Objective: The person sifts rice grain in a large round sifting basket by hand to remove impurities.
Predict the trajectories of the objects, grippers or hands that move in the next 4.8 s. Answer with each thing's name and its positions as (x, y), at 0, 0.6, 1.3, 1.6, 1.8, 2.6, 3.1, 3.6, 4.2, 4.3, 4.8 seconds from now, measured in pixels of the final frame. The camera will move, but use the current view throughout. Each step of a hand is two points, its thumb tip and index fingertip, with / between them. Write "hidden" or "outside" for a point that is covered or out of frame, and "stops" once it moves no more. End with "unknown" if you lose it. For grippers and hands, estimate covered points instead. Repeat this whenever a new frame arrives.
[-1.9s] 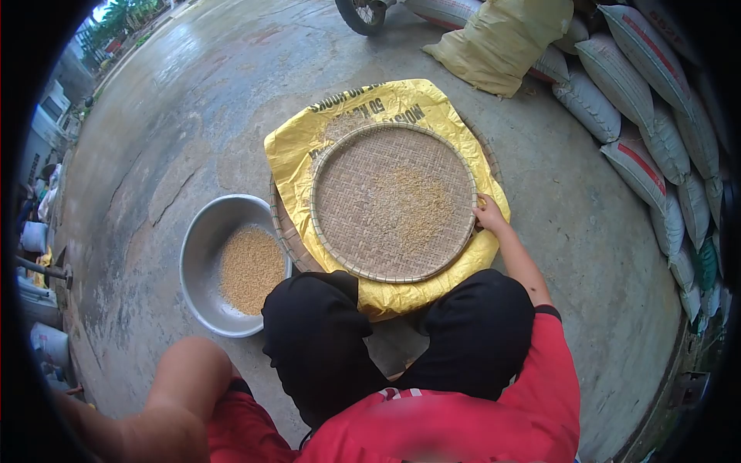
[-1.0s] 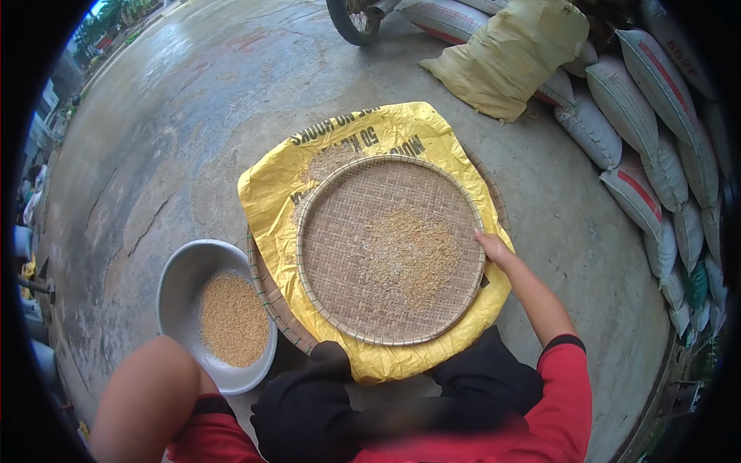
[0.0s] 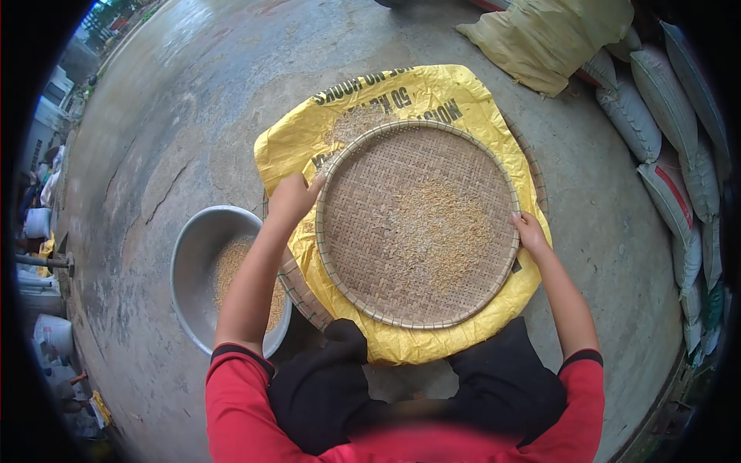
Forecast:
left hand: (323, 179)/(301, 184) (325, 182)/(310, 190) (314, 192)/(302, 200) (317, 202)/(305, 206) (319, 204)/(306, 207) (343, 229)/(338, 218) (340, 228)/(338, 223) (337, 225)/(338, 224) (335, 223)/(332, 218) (321, 222)/(318, 217) (322, 228)/(315, 216)
right hand: (512, 213)/(510, 216) (521, 210)/(522, 214) (514, 209)/(518, 210) (522, 206)/(525, 209) (521, 205)/(526, 208) (514, 219)/(519, 221) stops

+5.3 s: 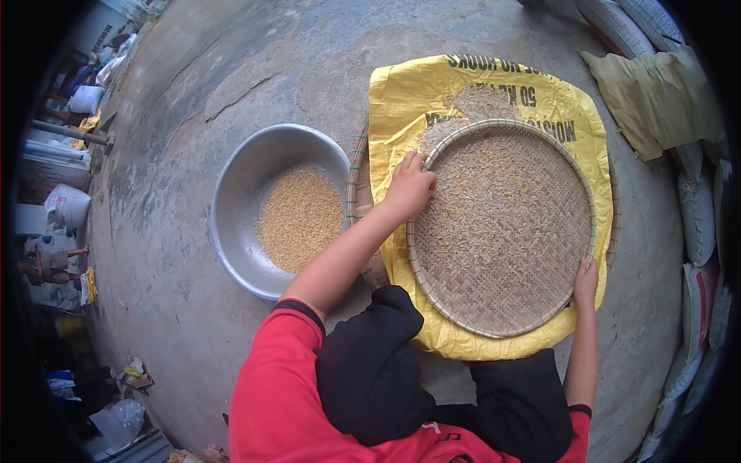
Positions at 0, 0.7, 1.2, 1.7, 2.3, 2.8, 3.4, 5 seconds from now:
left hand: (431, 195)/(430, 188) (370, 178)/(365, 174) (385, 172)/(383, 157) (443, 178)/(438, 170) (444, 173)/(440, 168) (387, 172)/(380, 160) (365, 174)/(362, 173) (312, 173)/(304, 161)

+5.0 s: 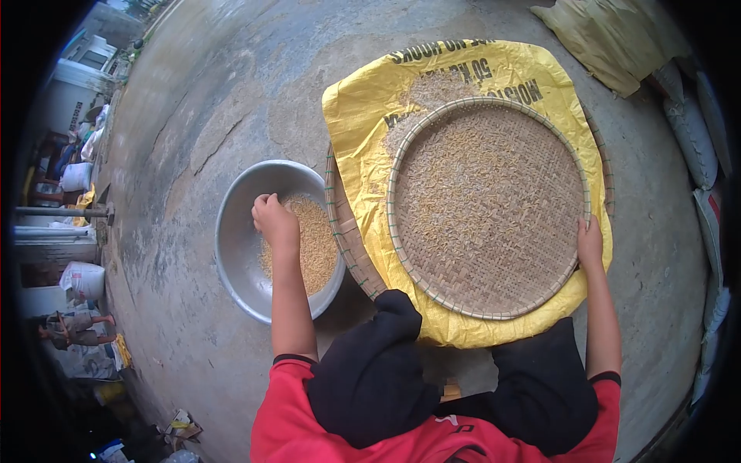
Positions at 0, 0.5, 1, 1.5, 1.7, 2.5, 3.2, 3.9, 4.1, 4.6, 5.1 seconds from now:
left hand: (290, 203)/(281, 194) (407, 176)/(407, 165) (411, 170)/(410, 163) (410, 175)/(408, 166) (381, 170)/(378, 164) (391, 199)/(378, 183) (390, 201)/(380, 191) (394, 203)/(380, 187) (391, 202)/(378, 186) (390, 200)/(379, 189) (392, 203)/(381, 192)

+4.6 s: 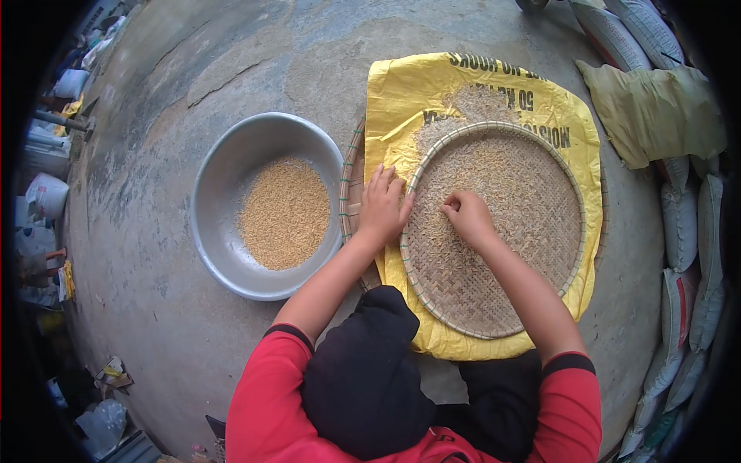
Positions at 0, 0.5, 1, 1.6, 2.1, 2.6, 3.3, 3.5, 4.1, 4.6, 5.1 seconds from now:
right hand: (446, 208)/(450, 205) (404, 183)/(400, 175) (436, 219)/(436, 212) (428, 222)/(431, 219) (430, 221)/(432, 218) (425, 208)/(426, 204) (425, 229)/(426, 223) (425, 227)/(427, 224) (399, 196)/(388, 186) (430, 231)/(431, 225) (428, 232)/(428, 228)

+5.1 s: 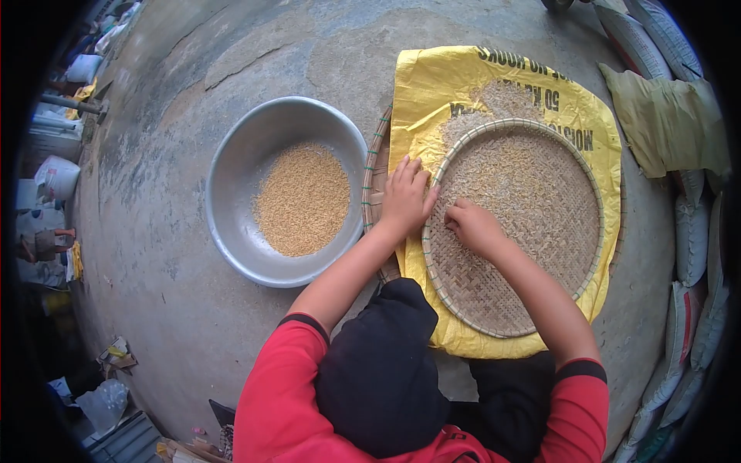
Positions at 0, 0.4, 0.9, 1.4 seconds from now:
right hand: (451, 226)/(451, 222) (416, 196)/(405, 191) (454, 228)/(455, 222) (452, 223)/(456, 219)

